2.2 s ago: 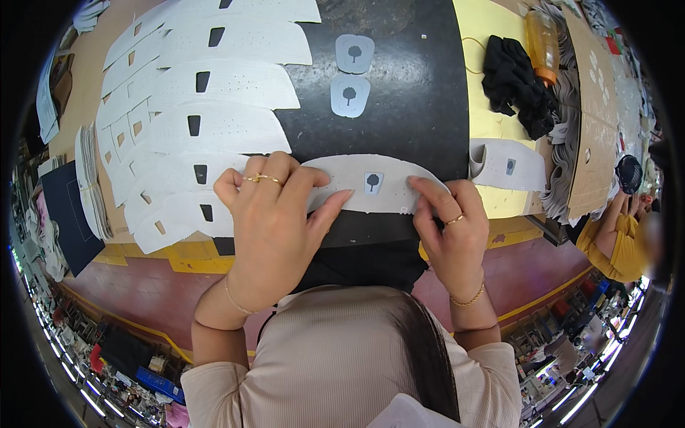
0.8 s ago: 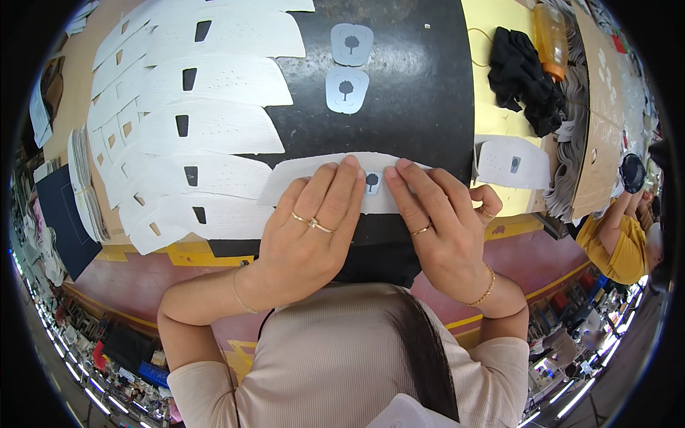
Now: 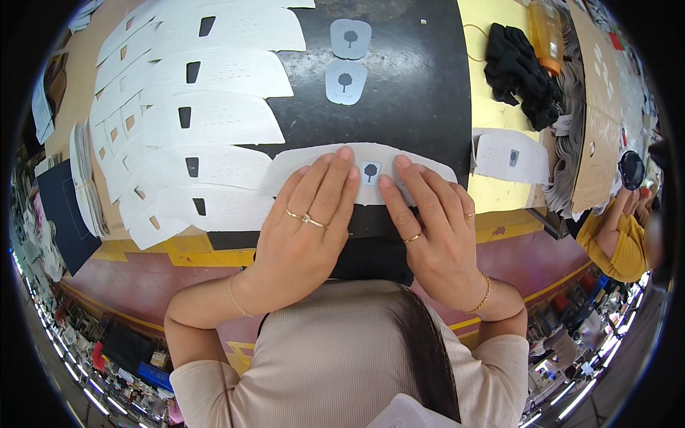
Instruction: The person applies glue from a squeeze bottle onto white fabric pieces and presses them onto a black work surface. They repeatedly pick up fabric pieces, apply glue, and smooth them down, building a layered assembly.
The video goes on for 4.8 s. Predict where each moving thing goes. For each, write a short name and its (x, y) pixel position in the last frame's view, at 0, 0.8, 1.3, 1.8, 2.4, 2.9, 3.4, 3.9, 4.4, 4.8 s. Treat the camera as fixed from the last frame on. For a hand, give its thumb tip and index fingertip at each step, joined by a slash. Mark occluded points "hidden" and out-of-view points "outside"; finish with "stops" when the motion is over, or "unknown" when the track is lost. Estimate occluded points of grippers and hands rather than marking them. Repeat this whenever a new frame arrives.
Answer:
grey-white fabric piece with cutout: (370, 173) (370, 172) (362, 167) (368, 172) (372, 176) (372, 176) (371, 176) (375, 181) (510, 214) (526, 162)
blue-grey tree logo patch: (370, 172) (370, 172) (370, 172) (370, 172) (370, 172) (370, 172) (370, 172) (370, 172) (479, 200) (514, 157)
left hand: (333, 214)/(348, 171) (345, 221)/(358, 192) (348, 222)/(358, 192) (337, 225)/(360, 187) (339, 216)/(356, 181) (340, 218)/(355, 183) (342, 216)/(355, 179) (322, 182)/(320, 138) (408, 199)/(403, 178) (485, 159)/(487, 143)
right hand: (406, 219)/(391, 179) (402, 230)/(382, 192) (410, 200)/(378, 158) (402, 208)/(392, 166) (412, 213)/(393, 178) (412, 211)/(392, 177) (406, 210)/(393, 173) (422, 191)/(430, 149) (518, 199)/(527, 181) (541, 167)/(546, 151)

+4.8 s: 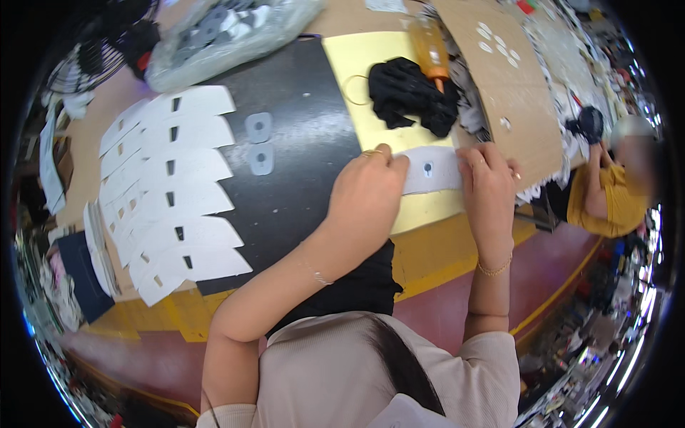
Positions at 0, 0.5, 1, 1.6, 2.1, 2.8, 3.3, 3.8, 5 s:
grey-white fabric piece with cutout: (428, 170) (399, 172) stops
grey-white fabric piece with cutout: (189, 263) (189, 263) (189, 263) (189, 263) (188, 263) (258, 295) (298, 269) (296, 273) (296, 235)
blue-grey tree logo patch: (260, 159) (270, 153) (281, 183) (283, 210) (283, 210) (283, 210) (289, 208) stops
left hand: (401, 182)/(399, 169) (285, 194)/(278, 163) (304, 221)/(295, 185) (279, 268)/(261, 243) (233, 276)/(224, 259) (213, 323)/(191, 295) (280, 293)/(266, 287) (274, 288)/(269, 274) (272, 256)/(269, 251)
right hand: (467, 169)/(465, 152) (317, 106)/(311, 93) (214, 36)/(216, 33) (219, 162)/(220, 153) (270, 246)/(244, 235) (312, 292)/(304, 270) (342, 268)/(348, 260) (340, 274)/(346, 266) (345, 236)/(340, 225)

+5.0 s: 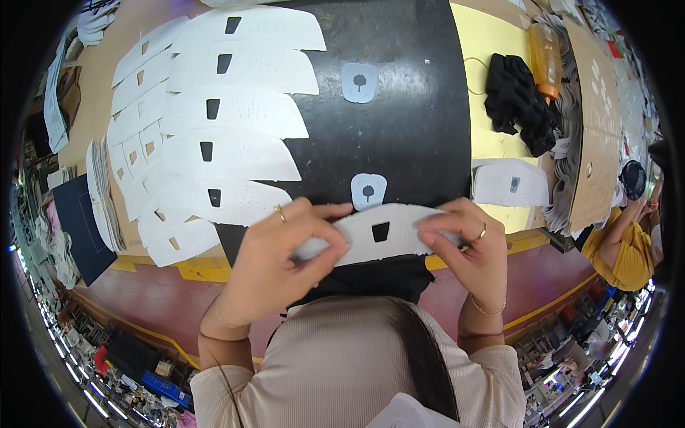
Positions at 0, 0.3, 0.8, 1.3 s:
grey-white fabric piece with cutout: (380, 232) (385, 234) (385, 234) (368, 201)
left hand: (335, 244)/(336, 240) (343, 254)/(345, 255) (343, 257)/(346, 256) (338, 228)/(336, 210)
right hand: (421, 234)/(422, 223) (428, 237)/(428, 227) (429, 235)/(427, 227) (419, 203)/(412, 187)

